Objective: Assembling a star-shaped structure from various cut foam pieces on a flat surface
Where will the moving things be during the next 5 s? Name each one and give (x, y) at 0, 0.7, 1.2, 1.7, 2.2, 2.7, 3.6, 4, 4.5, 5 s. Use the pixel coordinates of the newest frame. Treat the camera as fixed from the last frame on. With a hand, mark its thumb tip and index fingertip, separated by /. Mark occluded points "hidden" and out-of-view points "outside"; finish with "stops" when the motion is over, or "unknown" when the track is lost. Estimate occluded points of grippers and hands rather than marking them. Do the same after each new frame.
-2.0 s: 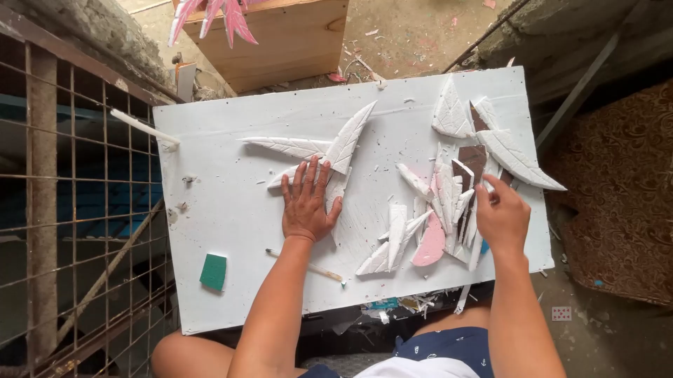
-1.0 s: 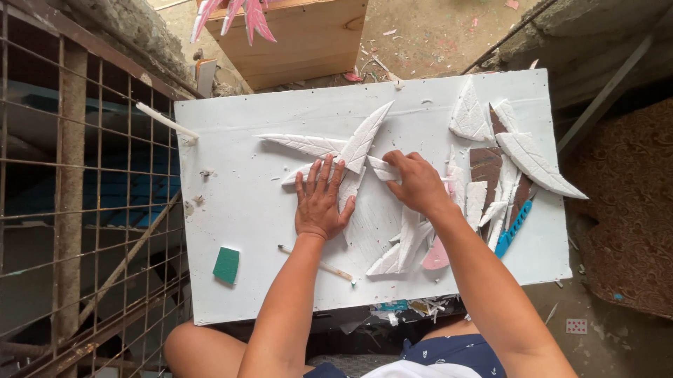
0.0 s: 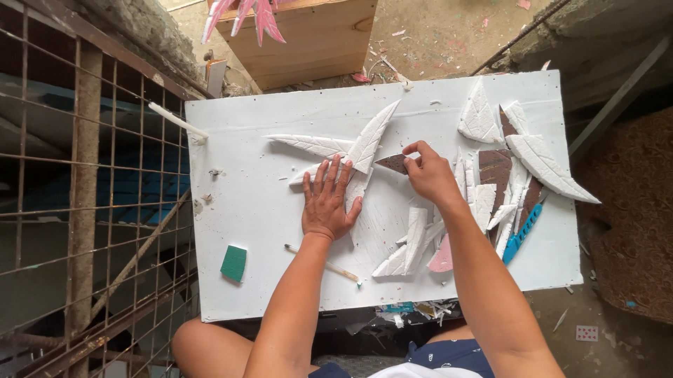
brown-backed foam triangle: (394, 164) (402, 162) (380, 273) (339, 288) stops
angular white foam leaf: (394, 260) (394, 260) (394, 260) (394, 260) (394, 260) (394, 260) (438, 268) (417, 181) (407, 174) (412, 176)
right hand: (409, 163)/(405, 154) (415, 183)/(414, 156) (399, 278)/(383, 260) (453, 187)/(453, 174) (473, 171)/(479, 152) (487, 216)/(497, 196) (480, 251)/(472, 243) (457, 189)/(456, 181) (442, 179)/(442, 171) (430, 192)/(438, 179)

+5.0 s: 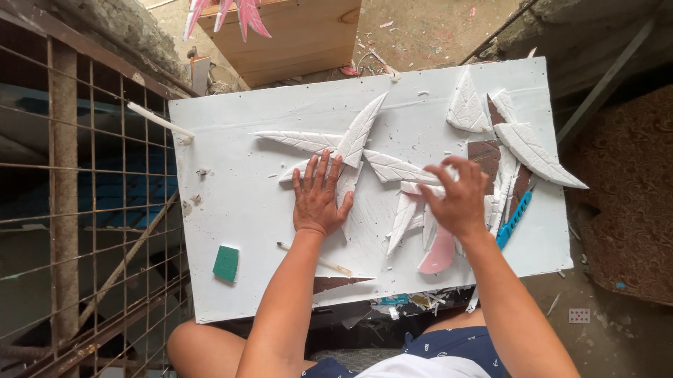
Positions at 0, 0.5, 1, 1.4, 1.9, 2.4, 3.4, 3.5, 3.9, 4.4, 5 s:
angular white foam leaf: (396, 169) (396, 169) (396, 169) (396, 169) (396, 169) (396, 169) (396, 169) (396, 169) (401, 147) (402, 136) (433, 140)
large curved white foam leaf: (534, 155) (534, 155) (527, 148) (532, 105) stops
slender white foam leaf: hidden hidden hidden hidden hidden hidden (429, 175) (398, 175) (405, 160) (391, 150) (373, 155)
right hand: (420, 183)/(427, 170) (405, 214)/(403, 199) (516, 165)/(534, 138) (523, 115)/(540, 99) (468, 182)/(494, 164) (489, 205)/(496, 191) (408, 191)/(421, 157) (386, 190)/(388, 157) (397, 166)/(409, 142) (396, 158)/(398, 148) (381, 165)/(380, 150)

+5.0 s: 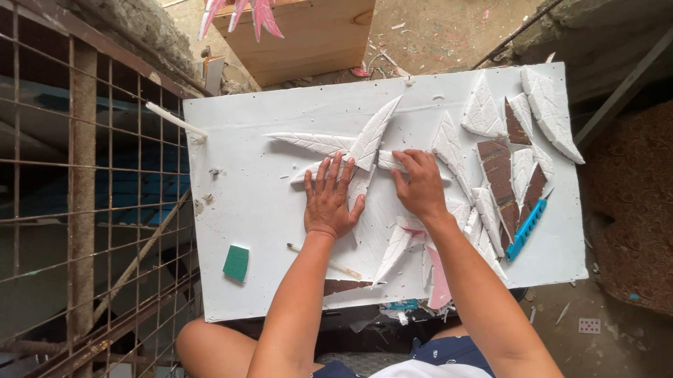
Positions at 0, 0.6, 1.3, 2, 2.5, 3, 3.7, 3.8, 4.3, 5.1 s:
slender white foam leaf: (390, 161) (389, 160) (379, 158) (382, 168) (382, 168) (387, 166) (403, 172) stops
long narrow white foam leaf: (313, 142) (313, 142) (313, 142) (316, 109) (317, 144) stops
right hand: (394, 169)/(393, 154) (387, 165)/(385, 149) (380, 163)/(384, 143) (346, 128)/(340, 115) (352, 129)/(345, 117) (391, 179)/(392, 159) (448, 157)/(449, 150) (453, 168)/(455, 160) (463, 177)/(470, 166) (456, 170)/(461, 150)

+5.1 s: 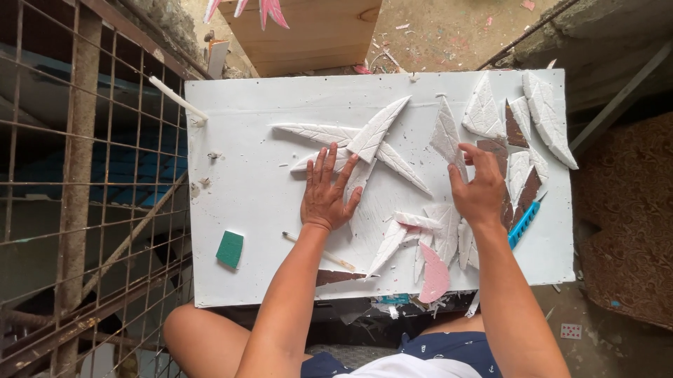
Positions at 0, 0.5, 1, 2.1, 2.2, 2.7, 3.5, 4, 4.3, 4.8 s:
angular white foam leaf: (447, 134) (450, 167) (343, 194) (506, 150) stops
large brown-backed foam leaf: (494, 154) (494, 154) (494, 154) (494, 154) (494, 154) (507, 183) (503, 179) (591, 180) (561, 183) (425, 171)
small narrow white foam leaf: hidden hidden hidden hidden hidden hidden hidden (465, 242) (423, 286) (307, 223)
left hand: (360, 188)/(357, 155) (348, 193)/(342, 176) (324, 193)/(323, 185) (409, 239)/(414, 219) (406, 239)/(411, 223) (420, 237)/(417, 213) (473, 244)/(456, 234) (467, 246)/(450, 254) (437, 263)/(420, 265) (295, 229)/(299, 230)
right hand: (454, 167)/(461, 147) (427, 190)/(446, 169) (345, 206)/(355, 193) (467, 216)/(462, 202) (497, 208)/(502, 191) (496, 220)/(523, 192) (476, 204)/(485, 200) (549, 207)/(561, 197) (512, 204)/(516, 182) (431, 177)/(435, 156)

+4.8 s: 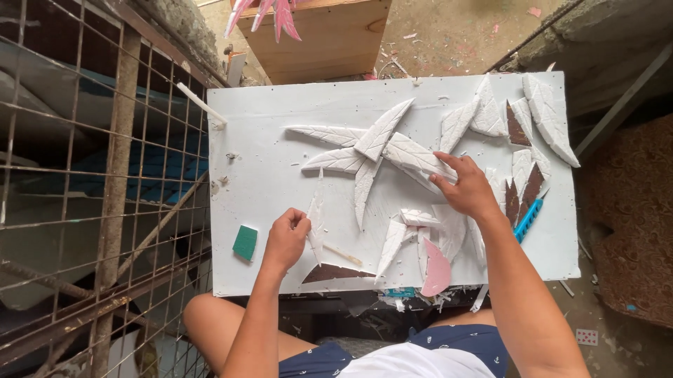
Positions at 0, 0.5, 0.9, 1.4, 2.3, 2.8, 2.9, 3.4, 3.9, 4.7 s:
angular white foam leaf: (456, 124) (456, 124) (456, 124) (456, 124) (531, 116) (507, 142) stops
large brown-backed foam leaf: (419, 159) (417, 158) (417, 157) (418, 156) (422, 155) (419, 154) (415, 154) (409, 153) (406, 156) (401, 151)
small narrow white foam leaf: (317, 218) (328, 205) (306, 216) stops
left hand: (305, 224)/(309, 225) (310, 215)/(311, 211) (368, 174)/(374, 151) (375, 173)/(383, 147) (382, 179)/(393, 151) (375, 176)/(393, 151) (374, 171)/(391, 149) (371, 161)/(378, 151) (370, 162)/(379, 153) (371, 166)/(387, 156)
right hand: (434, 175)/(438, 155) (431, 175)/(434, 154) (432, 174)/(433, 153) (431, 172)/(432, 151) (498, 153)/(501, 146) (432, 170)/(439, 142) (415, 167)/(423, 138) (407, 165)/(413, 142) (405, 168)/(409, 146) (382, 160)/(396, 136)

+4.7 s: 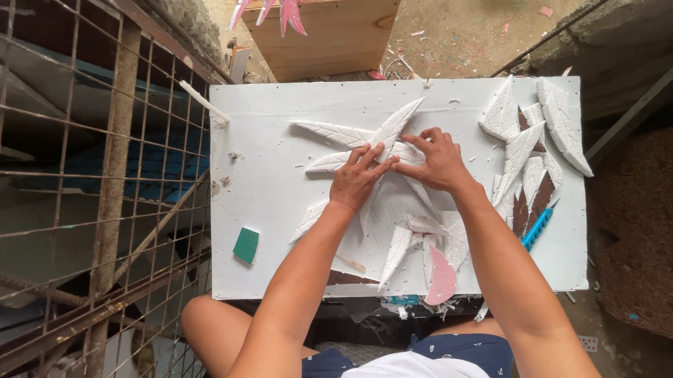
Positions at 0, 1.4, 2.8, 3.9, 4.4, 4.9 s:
broad pointed white foam leaf: (392, 127) (380, 139) (392, 126) stops
large brown-backed foam leaf: (410, 155) (410, 163) (412, 163) (447, 169) stops
left hand: (378, 169)/(396, 160) (379, 170)/(395, 162) (377, 168)/(391, 156) (365, 167)/(374, 149) (355, 173)/(361, 132) (355, 172)/(366, 136)
right hand: (390, 164)/(405, 139) (372, 132)/(373, 132) (403, 142)/(398, 137) (405, 148)/(384, 140) stops

